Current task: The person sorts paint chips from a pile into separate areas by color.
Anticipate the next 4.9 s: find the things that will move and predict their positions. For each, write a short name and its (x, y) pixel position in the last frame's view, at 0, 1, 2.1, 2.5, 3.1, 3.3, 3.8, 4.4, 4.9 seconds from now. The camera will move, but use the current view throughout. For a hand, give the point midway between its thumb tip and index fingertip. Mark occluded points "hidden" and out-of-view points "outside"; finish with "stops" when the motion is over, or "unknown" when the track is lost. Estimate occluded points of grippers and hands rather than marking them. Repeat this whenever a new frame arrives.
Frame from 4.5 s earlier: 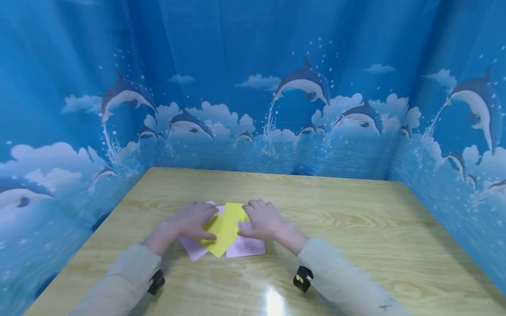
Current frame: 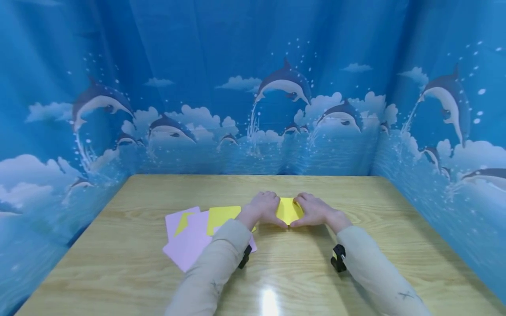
pink paint chip: (250, 243) (250, 243) (250, 243) (231, 241) (234, 240) (235, 239) (251, 232) (290, 243) (299, 247)
left hand: (282, 214) (284, 211) (227, 223) (226, 243) (227, 246) (229, 246) (243, 239) (279, 247) (288, 253)
right hand: (291, 213) (294, 213) (245, 228) (238, 238) (238, 240) (239, 241) (256, 233) (294, 244) (302, 250)

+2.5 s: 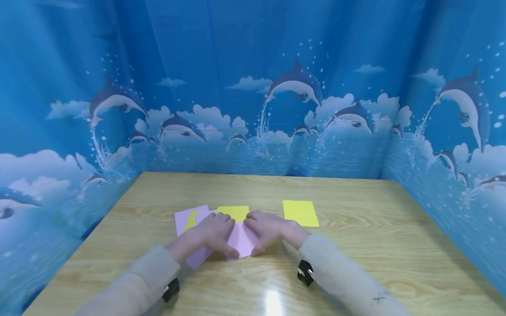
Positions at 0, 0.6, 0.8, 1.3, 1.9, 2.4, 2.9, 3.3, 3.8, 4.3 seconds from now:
pink paint chip: (242, 240) (245, 238) (246, 238) (263, 231) (301, 243) (310, 248) stops
left hand: (234, 242) (235, 245) (236, 245) (251, 238) (287, 248) (295, 255) (289, 244) (261, 224) (236, 220) (231, 224)
right hand: (246, 238) (246, 239) (247, 240) (264, 233) (302, 245) (310, 252) (304, 242) (289, 223) (265, 214) (244, 219)

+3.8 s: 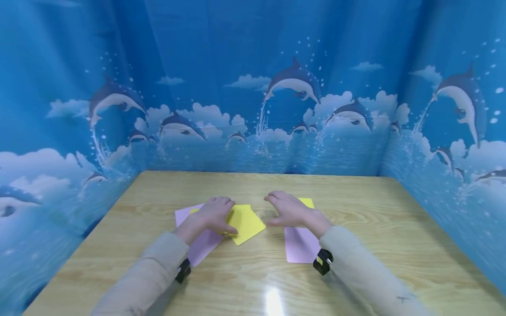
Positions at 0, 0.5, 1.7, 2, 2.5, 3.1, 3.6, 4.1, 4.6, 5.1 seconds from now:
yellow paint chip: (239, 217) (234, 219) (236, 219) (235, 218) (239, 216) (261, 210) (281, 205) (295, 205) (300, 208) (300, 210)
left hand: (236, 218) (231, 222) (232, 222) (232, 222) (235, 219) (255, 214) (274, 209) (289, 208) (295, 211) (295, 211)
right hand: (264, 211) (244, 217) (237, 222) (237, 222) (241, 218) (264, 213) (285, 207) (297, 206) (302, 209) (301, 210)

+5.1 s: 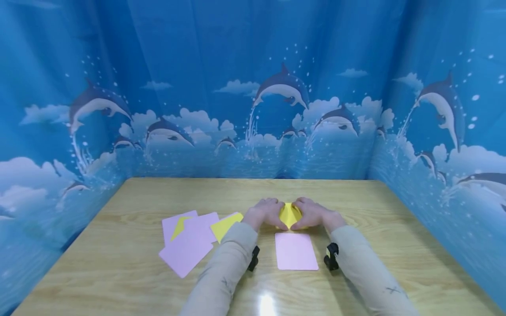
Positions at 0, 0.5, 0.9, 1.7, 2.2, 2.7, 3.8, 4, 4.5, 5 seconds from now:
pink paint chip: (185, 252) (185, 252) (185, 252) (185, 252) (185, 252) (185, 252) (195, 253) (195, 253) stops
left hand: (286, 216) (270, 205) (255, 204) (231, 221) (222, 232) (200, 244) (184, 261) (184, 261) (183, 254) (184, 249)
right hand: (291, 215) (281, 209) (267, 210) (247, 220) (233, 230) (218, 235) (193, 247) (193, 248) (192, 247) (195, 242)

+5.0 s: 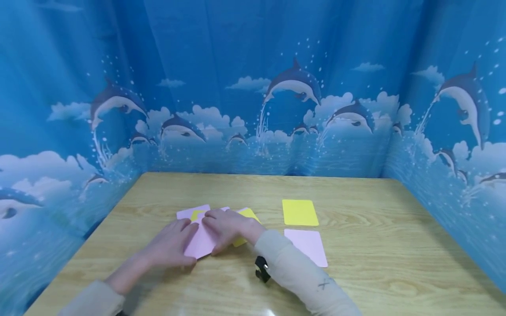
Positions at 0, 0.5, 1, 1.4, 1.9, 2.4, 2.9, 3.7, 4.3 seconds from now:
pink paint chip: (202, 239) (215, 227) (235, 225) (254, 224) (277, 228) (297, 234) (305, 239) (303, 243) (288, 241)
left hand: (195, 242) (207, 234) (226, 233) (243, 233) (264, 239) (284, 244) (294, 251) (294, 253) (274, 233)
right hand: (206, 236) (224, 228) (244, 229) (262, 229) (287, 234) (307, 242) (314, 248) (312, 251) (298, 232)

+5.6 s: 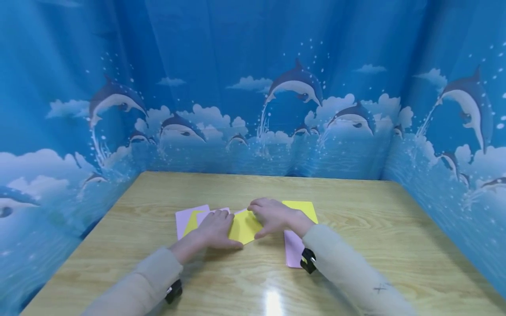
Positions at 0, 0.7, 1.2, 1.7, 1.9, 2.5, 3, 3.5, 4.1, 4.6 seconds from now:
yellow paint chip: (244, 227) (243, 229) (245, 230) (245, 231) (244, 230) (244, 226) (252, 218) (273, 215) (293, 210) (298, 210)
left hand: (236, 233) (237, 236) (235, 236) (235, 236) (236, 235) (238, 230) (245, 225) (263, 220) (281, 213) (289, 214)
right hand: (251, 223) (243, 228) (246, 231) (247, 233) (247, 232) (248, 229) (258, 222) (280, 218) (297, 213) (302, 213)

